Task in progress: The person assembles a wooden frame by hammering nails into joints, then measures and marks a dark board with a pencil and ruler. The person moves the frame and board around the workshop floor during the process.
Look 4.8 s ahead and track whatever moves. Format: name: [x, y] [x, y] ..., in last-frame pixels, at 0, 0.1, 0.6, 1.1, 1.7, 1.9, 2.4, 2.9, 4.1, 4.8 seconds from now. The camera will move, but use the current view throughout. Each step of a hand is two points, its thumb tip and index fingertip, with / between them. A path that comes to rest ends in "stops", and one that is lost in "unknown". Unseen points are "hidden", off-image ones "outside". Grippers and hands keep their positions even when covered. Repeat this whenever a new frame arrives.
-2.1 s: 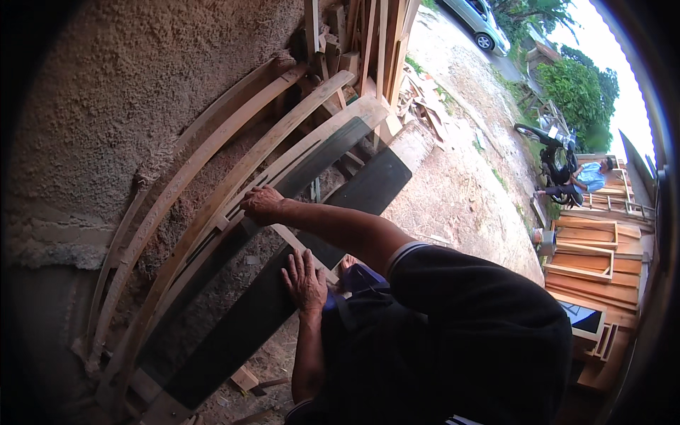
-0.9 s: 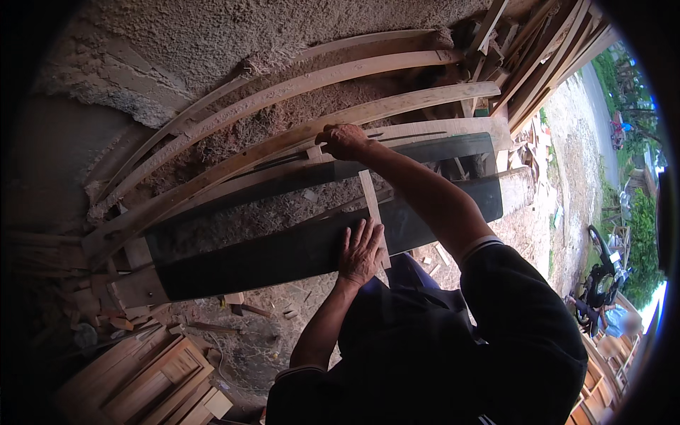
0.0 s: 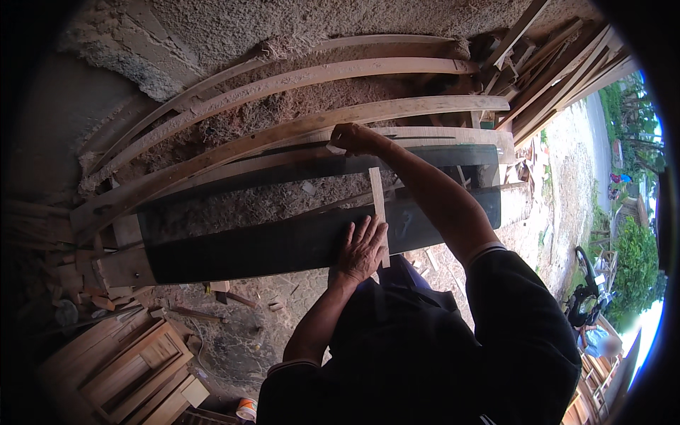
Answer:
small wooden block: [336, 149] [336, 148] hidden hidden [334, 149] [334, 149] [333, 150] [334, 150] [473, 226] [471, 280]
right hand: [331, 144]/[334, 142] [331, 147]/[332, 143] [331, 143]/[335, 140] [329, 133]/[327, 130] [329, 144]/[331, 142] [328, 144]/[331, 142] [326, 144]/[329, 143] [328, 142]/[330, 142] [462, 220]/[459, 216] [460, 273]/[455, 267]

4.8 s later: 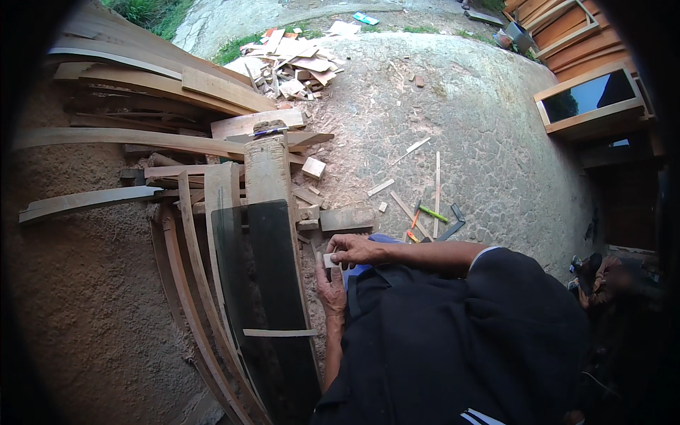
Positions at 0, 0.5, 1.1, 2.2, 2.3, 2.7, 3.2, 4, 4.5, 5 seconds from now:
small wooden block: [330, 260] [332, 220] [350, 153] hidden hidden hidden hidden hidden hidden hidden
short thin wooden stick: hidden hidden hidden hidden hidden hidden [326, 117] [326, 117] [330, 116] [363, 81]
left hand: [334, 266]/[321, 255] [334, 219]/[320, 210] [351, 149]/[342, 151] [345, 91]/[344, 95] [347, 87]/[346, 93] [375, 76]/[359, 86] [375, 85]/[364, 93] [373, 90]/[363, 96] [374, 89]/[366, 96] [352, 88]/[351, 90]
right hand: [332, 258]/[331, 255] [345, 215]/[338, 210] [392, 113]/[390, 116] [369, 67]/[370, 71] [367, 69]/[368, 72] [342, 80]/[343, 84] [326, 108]/[325, 111] [330, 115]/[332, 116] [337, 115]/[336, 114] [363, 72]/[365, 75]

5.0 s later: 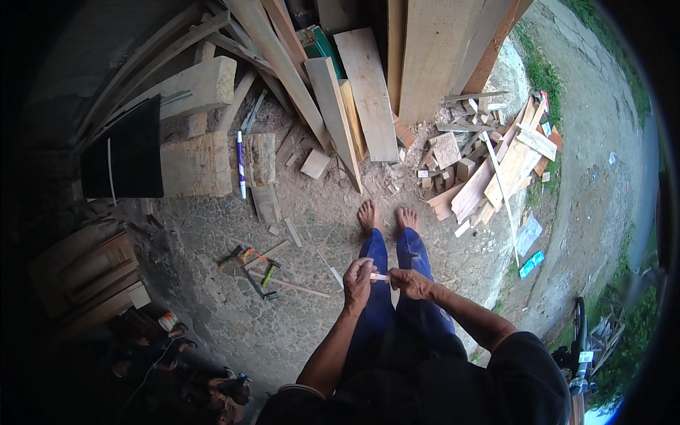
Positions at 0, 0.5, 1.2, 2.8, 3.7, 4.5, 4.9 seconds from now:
short thin wooden stick: [379, 277] [358, 288] hidden hidden [95, 224] [101, 131] [119, 108]
left hand: [368, 263]/[371, 259] [350, 286]/[351, 279] [261, 314]/[262, 305] [131, 266]/[133, 265] [90, 228]/[99, 225] [109, 197]/[127, 196] [109, 189]/[122, 185]
right hand: [394, 282]/[389, 283] [361, 295]/[360, 299] [261, 316]/[260, 314] [106, 251]/[111, 250] [92, 213]/[99, 216] [97, 126]/[104, 127] [115, 98]/[121, 101]

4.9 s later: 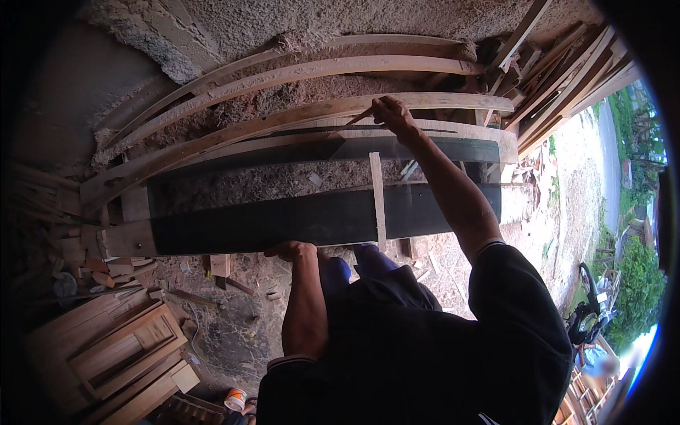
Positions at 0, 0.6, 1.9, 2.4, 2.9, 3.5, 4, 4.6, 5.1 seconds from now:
small wooden block: hidden hidden hidden hidden hidden hidden hidden [239, 267] [342, 246]
short thin wooden stick: [361, 116] [350, 127] [346, 129] [343, 130] [341, 133] [335, 137] [342, 127] stops
left hand: [265, 237]/[278, 232] [269, 244]/[278, 242] [279, 238]/[277, 248] [277, 239]/[277, 247] [276, 239]/[277, 247] [269, 251]/[280, 244] [270, 246]/[281, 238] [238, 270]/[234, 264] [330, 246]/[333, 233]
right hand: [373, 100]/[372, 108] [364, 106]/[364, 116] [357, 115]/[355, 118] [352, 119]/[349, 123] [349, 121]/[347, 123] [333, 138]/[336, 134] [333, 121]/[331, 116] [372, 221]/[371, 214] [342, 246]/[341, 234]

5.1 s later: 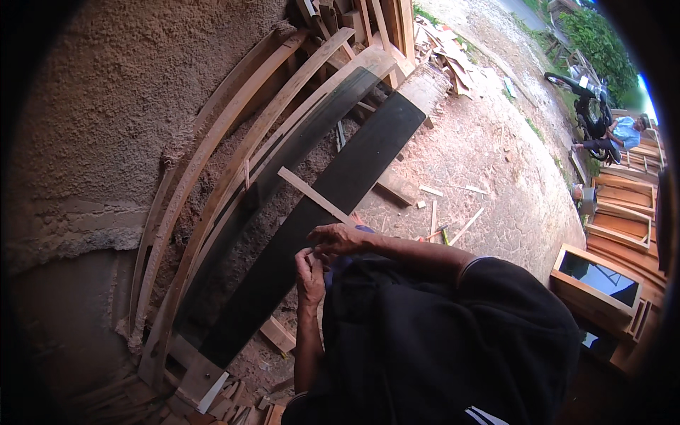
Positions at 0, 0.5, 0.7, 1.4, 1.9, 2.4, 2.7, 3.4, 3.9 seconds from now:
small wooden block: [313, 252] [411, 106] [421, 91] [415, 88] stops
flat wooden strip: [317, 198] [317, 198] [317, 198] [317, 198] [317, 198] [317, 198] [314, 196] [324, 151] [330, 146]
purple and white marker pen: hidden hidden [435, 73] [433, 76] [442, 61] [393, 191] [344, 221] [351, 172] [364, 169]
left hand: [317, 259]/[311, 248] [326, 250]/[319, 241] [325, 272]/[318, 265] [314, 277]/[311, 273] [290, 229]/[283, 224] [282, 199]/[273, 192] [281, 194]/[269, 183] [342, 170]/[322, 149] [355, 164]/[327, 145]
right hand: [320, 252]/[314, 244] [410, 110]/[408, 112] [421, 93]/[419, 95] [440, 81]/[438, 78] [441, 69]/[443, 64] [392, 201]/[389, 188] [344, 225]/[343, 210] [354, 176]/[353, 169] [366, 174]/[363, 168]

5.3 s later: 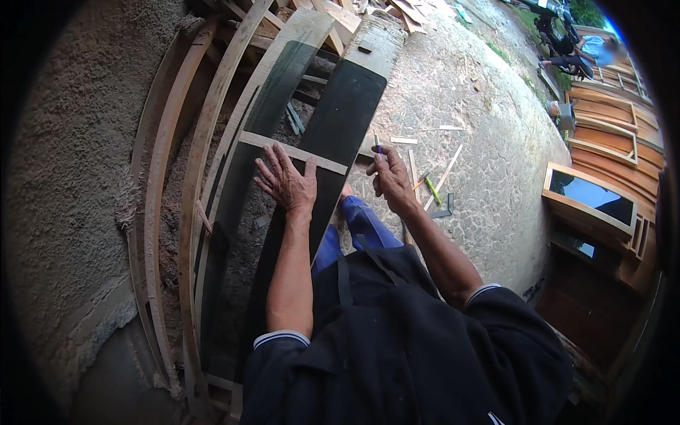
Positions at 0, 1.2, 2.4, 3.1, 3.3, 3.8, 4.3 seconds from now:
purple and white marker pen: [378, 151] [377, 180] [358, 204] [370, 179] [373, 178] [367, 174] [343, 152]
left hand: [313, 159]/[274, 144] [342, 175]/[327, 167] [350, 212]/[350, 209] [322, 164]/[278, 149] [324, 164]/[279, 150] unknown
right hand: [377, 158]/[370, 157] [385, 164]/[378, 166] [370, 206]/[364, 204] [364, 185]/[362, 187] [364, 183]/[362, 186] [355, 177]/[355, 176] [343, 161]/[348, 155]

